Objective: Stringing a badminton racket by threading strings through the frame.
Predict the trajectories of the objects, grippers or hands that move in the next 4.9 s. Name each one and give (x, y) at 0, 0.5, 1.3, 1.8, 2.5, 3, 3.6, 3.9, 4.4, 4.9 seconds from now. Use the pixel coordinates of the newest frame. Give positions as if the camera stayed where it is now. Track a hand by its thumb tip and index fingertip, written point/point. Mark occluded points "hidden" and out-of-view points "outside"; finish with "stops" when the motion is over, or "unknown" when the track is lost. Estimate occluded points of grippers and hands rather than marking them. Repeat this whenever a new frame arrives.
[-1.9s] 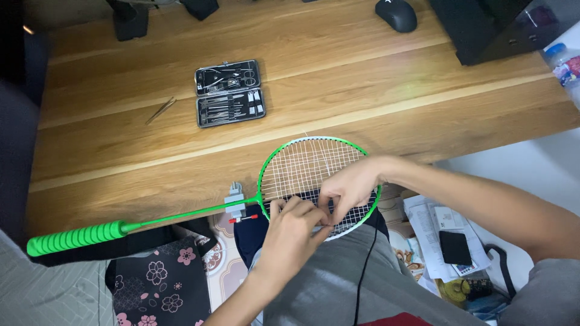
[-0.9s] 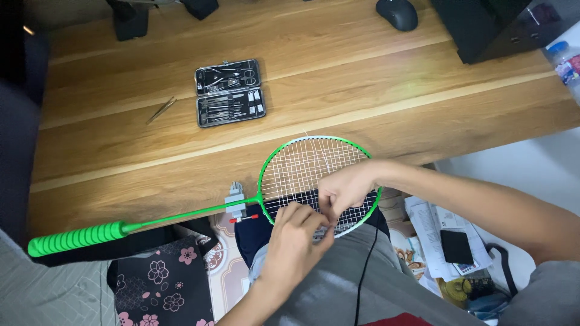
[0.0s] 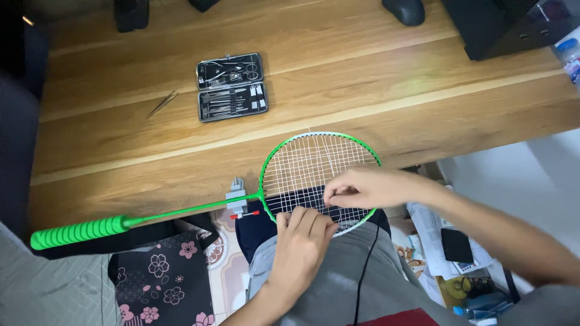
white racket string: (328, 206) (335, 216) (330, 214) (328, 222) (325, 220) (325, 215) (320, 207) (320, 210) (326, 208) (327, 212)
left hand: (337, 231)/(330, 225) (337, 230)/(331, 226) (329, 241)/(317, 229) (333, 242)/(316, 215) (333, 240)/(316, 212) (325, 242)/(312, 199) (310, 125)/(308, 131) (313, 119)/(310, 123) stops
right hand: (333, 207)/(330, 206) (374, 155)/(380, 137) (358, 182)/(363, 180) (333, 228)/(342, 223) (329, 227)/(335, 223) (329, 226)/(336, 220) (321, 225)/(324, 221) (322, 224)/(323, 224) (336, 247)/(339, 243) (336, 230)/(341, 226)

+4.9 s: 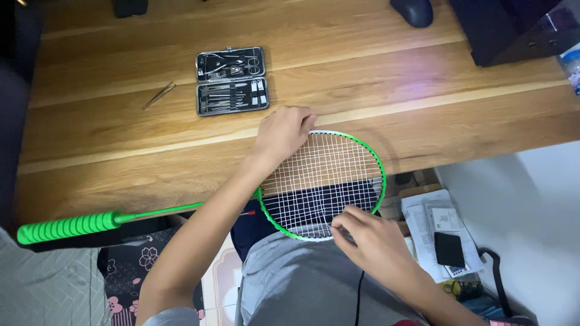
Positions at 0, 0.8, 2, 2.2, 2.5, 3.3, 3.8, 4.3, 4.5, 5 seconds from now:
white racket string: (326, 214) (331, 216) (335, 228) (334, 231) (331, 235) (329, 227) (329, 228) (334, 225) (331, 219) (331, 219)
left hand: (313, 117)/(309, 122) (312, 117)/(307, 123) (325, 269)/(325, 267) (327, 260)/(333, 250) (325, 236)/(330, 230) (330, 231)/(331, 235) (329, 232)/(325, 227) (328, 233)/(330, 228) (329, 234)/(330, 232) (278, 233)/(289, 230)
right hand: (334, 232)/(340, 229) (344, 239)/(346, 230) (338, 238)/(343, 234) (337, 241)/(342, 235) (338, 244)/(339, 238) (347, 238)/(335, 228) (343, 242)/(333, 230) (351, 228)/(344, 225) (360, 222)/(354, 217) (389, 168)/(383, 162)

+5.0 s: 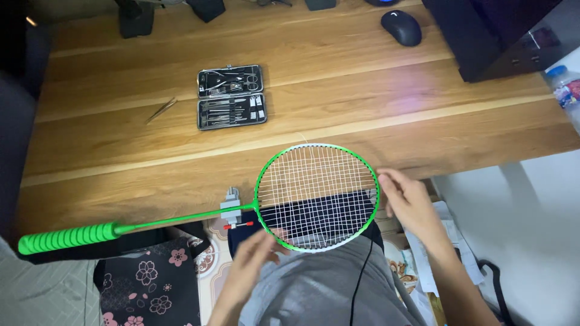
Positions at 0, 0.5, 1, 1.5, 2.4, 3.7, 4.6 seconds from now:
metal tweezers: (162, 110) (162, 110) (162, 110) (162, 110) (291, 119) hidden (346, 112)
black manicure tool case: (232, 97) (232, 97) (232, 97) (232, 97) (232, 97) (229, 100) (238, 118)
left hand: (274, 243)/(285, 240) (268, 252)/(270, 259) (314, 218)/(281, 152) (314, 214)/(280, 150) (287, 122)/(287, 113) (194, 87)/(181, 74) (232, 130)/(229, 110)
right hand: (381, 179)/(376, 172) (380, 169)/(380, 161) (312, 209)/(309, 155) (311, 205)/(310, 153) (319, 191)/(313, 159) (280, 99)/(279, 96) (256, 122)/(253, 96)

